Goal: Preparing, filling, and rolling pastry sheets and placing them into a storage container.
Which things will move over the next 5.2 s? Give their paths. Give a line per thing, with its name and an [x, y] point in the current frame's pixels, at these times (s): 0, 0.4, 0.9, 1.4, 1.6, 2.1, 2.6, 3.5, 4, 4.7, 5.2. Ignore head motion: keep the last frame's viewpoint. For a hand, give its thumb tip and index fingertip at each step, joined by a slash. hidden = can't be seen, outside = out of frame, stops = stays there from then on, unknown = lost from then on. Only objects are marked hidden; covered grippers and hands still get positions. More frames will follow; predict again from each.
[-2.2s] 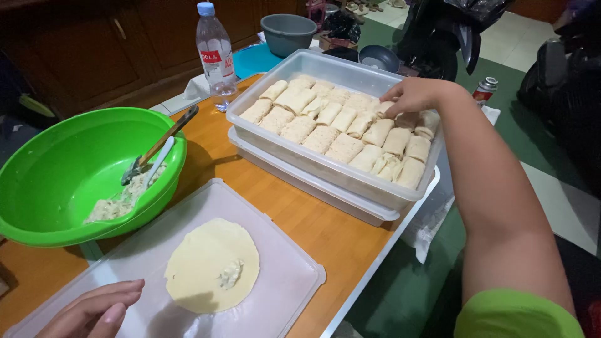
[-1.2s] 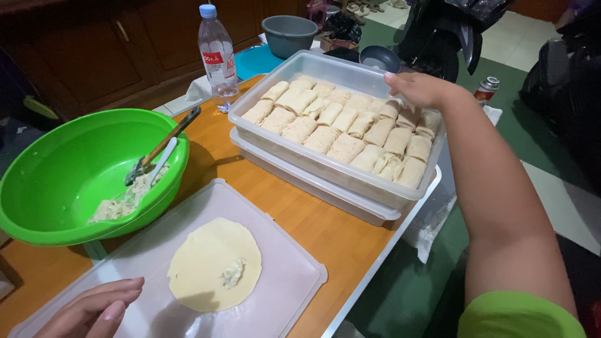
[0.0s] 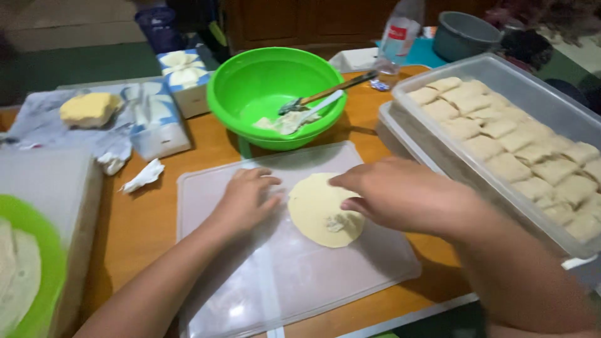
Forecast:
round pastry sheet with filling: [325, 210] [325, 210] [304, 213] [302, 212] [302, 209] [299, 206] [299, 203] stops
left hand: [276, 197]/[277, 183] [288, 233]/[292, 214] [307, 279]/[308, 268] [309, 271]/[313, 251] [306, 260]/[311, 247] [295, 241]/[298, 231] [311, 258]/[310, 216] [308, 262]/[305, 218] [305, 285]/[305, 224] stops
right hand: [343, 210]/[329, 183] [329, 184]/[327, 175] [347, 242]/[335, 234] [338, 233]/[336, 227] [334, 223]/[331, 219] [317, 207]/[316, 203] [317, 206]/[315, 201] [320, 243]/[309, 211] [329, 248]/[312, 211] [336, 248]/[329, 195] [339, 249]/[335, 193]

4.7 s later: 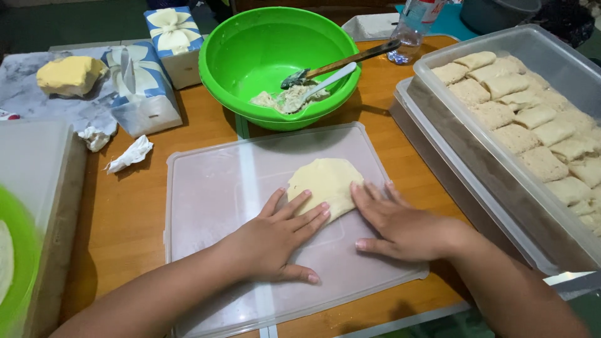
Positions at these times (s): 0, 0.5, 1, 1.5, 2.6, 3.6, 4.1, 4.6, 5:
left hand: [317, 282]/[324, 211] [319, 284]/[325, 212] [311, 288]/[316, 213] [305, 279]/[314, 218] [287, 194]/[291, 175] [278, 198]/[298, 184] [293, 200]/[296, 189] [306, 184]/[311, 175] [314, 181]/[319, 176]
right hand: [357, 245]/[356, 184] [360, 246]/[363, 183] [361, 255]/[364, 190] [338, 295]/[322, 218] [318, 260]/[307, 228] [325, 242]/[314, 229] [334, 234]/[325, 221] [338, 220]/[334, 212] [341, 218]/[338, 212]

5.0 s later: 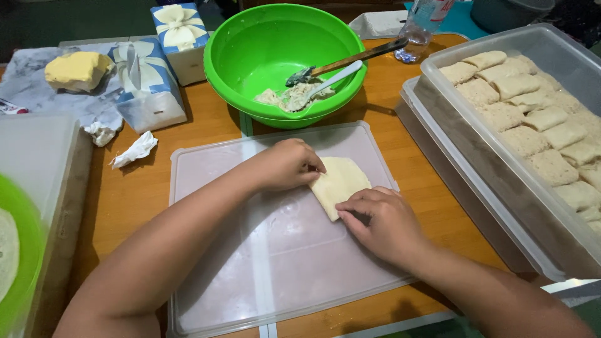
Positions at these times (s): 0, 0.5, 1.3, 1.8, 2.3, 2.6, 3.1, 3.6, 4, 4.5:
left hand: [316, 178]/[322, 173] [281, 181]/[293, 174] [312, 174]/[313, 169] [298, 170]/[303, 160] [297, 183]/[295, 177] [304, 178]/[306, 171] [310, 176]/[310, 172] [307, 180]/[314, 168] [300, 221]/[314, 181] [304, 224]/[313, 182]
right hand: [343, 216]/[340, 209] [343, 218]/[339, 208] [343, 219]/[338, 210] [343, 218]/[338, 210] [344, 220]/[339, 210] [341, 219]/[337, 209] [341, 219]/[339, 209] [342, 218]/[338, 209] [341, 219]/[337, 209] [338, 217]/[332, 200]

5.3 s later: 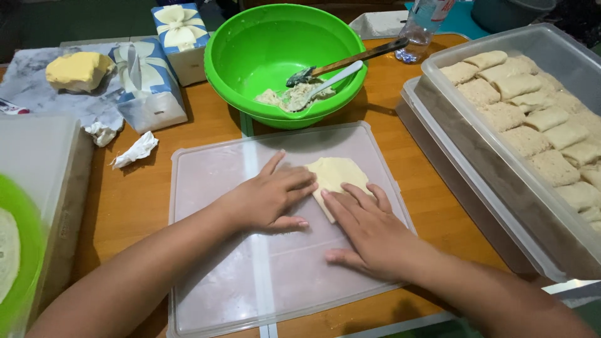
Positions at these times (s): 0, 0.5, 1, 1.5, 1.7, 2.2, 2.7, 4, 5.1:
round pastry sheet with filling: [336, 182] [340, 183] [334, 183] [336, 183] [340, 187] [342, 193] [342, 193] [337, 195] [335, 192]
left hand: [306, 227]/[314, 185] [310, 224]/[324, 171] [319, 262]/[324, 193] [323, 251]/[331, 191] [325, 250]/[331, 195] [355, 173]/[365, 167] [353, 174]/[351, 166] [330, 176]/[332, 168] [319, 200]/[320, 191]
right hand: [327, 259]/[327, 196] [333, 274]/[330, 205] [336, 264]/[341, 191] [345, 270]/[338, 207] [379, 197]/[385, 176] [368, 193]/[375, 189] [362, 201]/[365, 184] [357, 204]/[357, 189] [357, 220]/[350, 211]

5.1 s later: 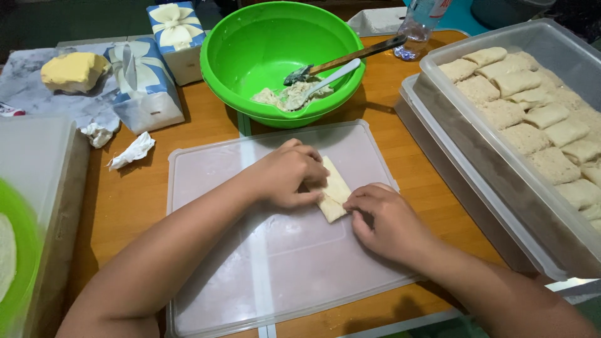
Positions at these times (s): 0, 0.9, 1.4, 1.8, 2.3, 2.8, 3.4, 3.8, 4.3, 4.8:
round pastry sheet with filling: [332, 190] [328, 191] [330, 191] [334, 193] [326, 188] [326, 188] [327, 190] [327, 189] [321, 182] [321, 183]
left hand: [316, 198]/[317, 189] [322, 166]/[328, 148] [330, 219]/[335, 174] [329, 196]/[337, 172] [289, 187]/[298, 168] [301, 176]/[303, 171] [306, 183]/[315, 171] [310, 194]/[320, 177] [336, 228]/[332, 212] [336, 240]/[331, 222]
right hand: [355, 218]/[347, 208] [358, 213]/[339, 192] [361, 210]/[339, 192] [356, 190]/[348, 183] [349, 195]/[341, 186] [345, 218]/[342, 201] [350, 219]/[341, 200] [350, 219]/[335, 200] [350, 218]/[338, 201] [352, 214]/[339, 202]

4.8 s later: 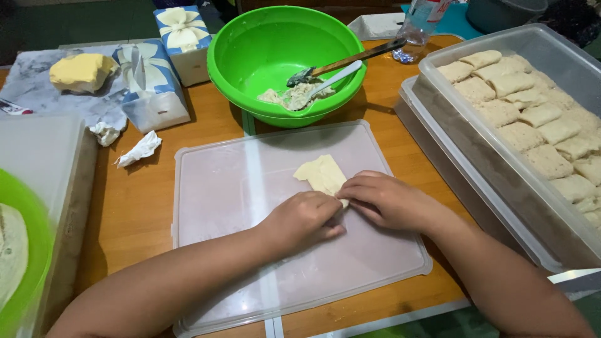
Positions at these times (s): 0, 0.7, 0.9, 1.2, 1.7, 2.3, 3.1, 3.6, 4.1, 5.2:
left hand: [339, 232]/[334, 215] [328, 202]/[327, 196] [322, 196]/[321, 192] [318, 188]/[314, 187] [324, 210]/[327, 193] [286, 180]/[293, 171] [308, 177]/[311, 171] [299, 176]/[307, 169] [302, 174]/[307, 173] [301, 179]/[308, 174]
right hand: [354, 208]/[341, 197] [346, 199]/[325, 178] [344, 190]/[334, 177] [336, 183]/[328, 179] [339, 182]/[335, 176] [335, 199]/[325, 184] [337, 200]/[323, 184] [337, 198]/[323, 183] [336, 198]/[322, 183] [330, 185]/[317, 179]

